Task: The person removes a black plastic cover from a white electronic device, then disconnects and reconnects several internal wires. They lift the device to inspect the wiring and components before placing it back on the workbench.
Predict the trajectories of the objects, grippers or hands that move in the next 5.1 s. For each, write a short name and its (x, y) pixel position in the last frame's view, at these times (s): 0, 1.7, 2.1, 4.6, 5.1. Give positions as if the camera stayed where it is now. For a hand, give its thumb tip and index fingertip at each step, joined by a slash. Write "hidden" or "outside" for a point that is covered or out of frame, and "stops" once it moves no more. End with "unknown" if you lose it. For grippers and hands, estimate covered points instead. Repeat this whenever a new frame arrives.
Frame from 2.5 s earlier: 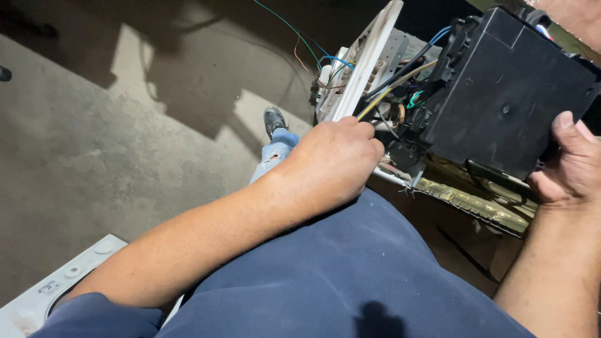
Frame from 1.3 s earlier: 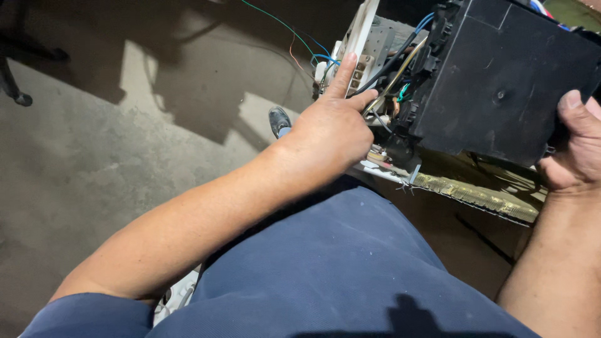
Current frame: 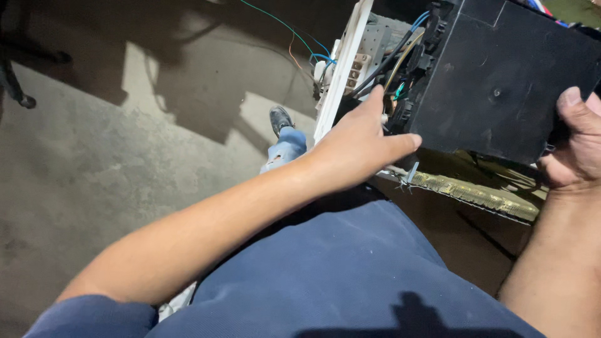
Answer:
black plastic control box: (494, 84) (505, 100) (504, 145) hidden hidden
black sleeved cable with blue wires: (388, 60) (390, 70) (384, 71) (384, 71) (390, 74)
left hand: (418, 143)/(395, 110) (420, 62)/(409, 44) (396, 90)/(399, 95) (367, 26)/(361, 37) (357, 80)/(348, 60)
right hand: (567, 96)/(552, 62) (561, 97)/(541, 88) (562, 124)/(542, 119) unknown

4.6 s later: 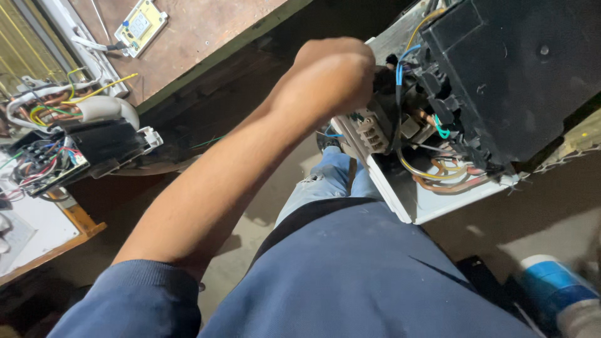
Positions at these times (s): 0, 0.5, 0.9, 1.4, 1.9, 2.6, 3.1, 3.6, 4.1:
blue, red and orange wire bundle: hidden hidden hidden hidden (398, 129) (389, 130) (384, 130) (383, 128) (380, 127)
black sleeved cable with blue wires: (398, 117) (407, 115) (399, 131) hidden hidden hidden hidden hidden hidden
left hand: (349, 89)/(352, 95) (384, 136)/(362, 132) (392, 143)/(373, 138) (398, 136)/(381, 138) (332, 131)/(336, 139) (367, 149)/(389, 154) (370, 153)/(384, 153) (372, 151)/(383, 156) (364, 142)/(365, 150)

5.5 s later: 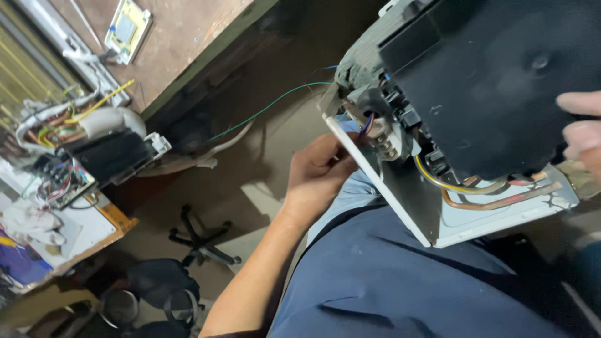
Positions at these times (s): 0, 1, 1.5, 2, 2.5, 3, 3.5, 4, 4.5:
black plastic control box: hidden hidden hidden (516, 62) (514, 61) (536, 43) stops
blue, red and orange wire bundle: (367, 125) (377, 121) (383, 119) (377, 119) (379, 118) (375, 126) (378, 112) (403, 131) (395, 142)
left hand: (362, 161)/(364, 151) (375, 152)/(368, 150) (377, 154)/(379, 143) (372, 148)/(374, 142) (372, 153)/(376, 142) (365, 154)/(367, 143) (372, 135)/(375, 131) (403, 166)/(410, 161) (397, 177)/(392, 165)

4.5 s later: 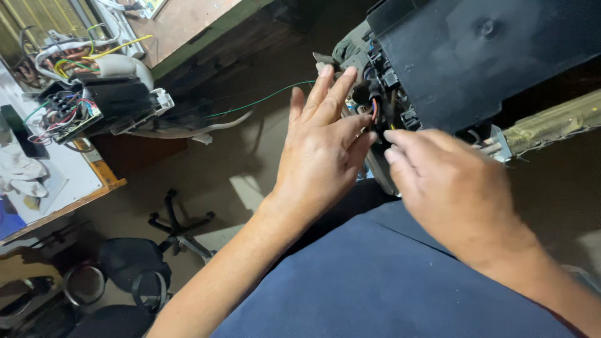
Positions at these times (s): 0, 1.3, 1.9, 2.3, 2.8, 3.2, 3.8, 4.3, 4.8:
blue, red and orange wire bundle: (375, 111) (384, 125) (378, 116) hidden hidden hidden hidden hidden (393, 102)
left hand: (373, 141)/(370, 131) (348, 144)/(361, 146) (316, 146)/(333, 139) (294, 203)/(306, 195) (277, 231)/(285, 228) (287, 238)/(294, 234) (288, 236)/(296, 232) (284, 204)/(303, 195) (348, 146)/(364, 134)
right hand: (395, 155)/(391, 140) (394, 142)/(397, 137) (368, 158)/(381, 131) (371, 154)/(399, 149) (411, 136)/(425, 120) (406, 121)/(431, 119) (421, 107)/(433, 113) (408, 98)/(415, 119) (399, 114)/(414, 85)

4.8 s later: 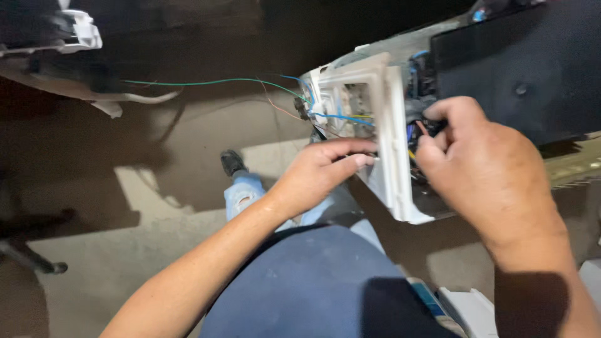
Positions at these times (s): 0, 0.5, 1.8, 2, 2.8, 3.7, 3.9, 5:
blue, red and orange wire bundle: (417, 131) (425, 123) hidden hidden hidden hidden hidden (408, 123)
left hand: (367, 165)/(381, 155) (371, 165)/(380, 158) (367, 137)/(372, 139) (371, 136)/(369, 134) (360, 139)/(360, 129) (368, 142)/(366, 135) (370, 141)/(370, 138) (377, 153)/(376, 147)
right hand: (426, 145)/(439, 121) (420, 144)/(422, 150) (392, 125)/(393, 121) (398, 115)/(391, 118) (397, 116)/(388, 115) (387, 115)/(383, 108) (390, 114)/(383, 105) (403, 140)/(411, 154)

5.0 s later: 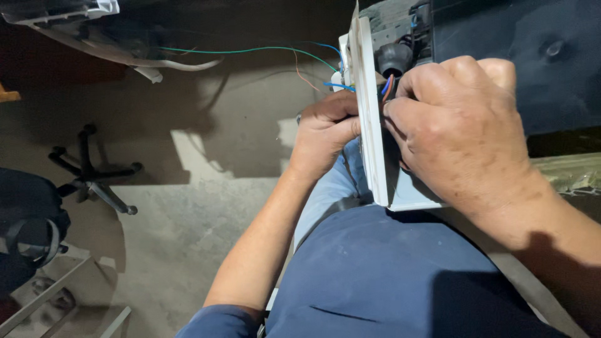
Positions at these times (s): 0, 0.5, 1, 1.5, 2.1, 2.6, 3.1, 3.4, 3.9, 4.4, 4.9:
black plastic control box: (535, 52) (535, 52) (535, 52) (535, 52) (535, 52) (535, 52) (535, 52) (535, 52) (588, 39) (594, 69) (552, 69)
left hand: (374, 125)/(375, 119) (368, 122)/(370, 117) (367, 119)/(369, 121) (368, 119)/(366, 122) (376, 115)/(372, 112) (385, 121)/(378, 112) (380, 118)/(376, 116) (326, 113)/(333, 108) outside outside outside/(406, 7)
right hand: (396, 111)/(402, 128) (417, 119)/(397, 106) (439, 99)/(437, 86) (442, 101)/(438, 80) (430, 107)/(425, 98) (385, 102)/(405, 119) (400, 106)/(405, 109) (434, 136)/(441, 113) outside outside outside

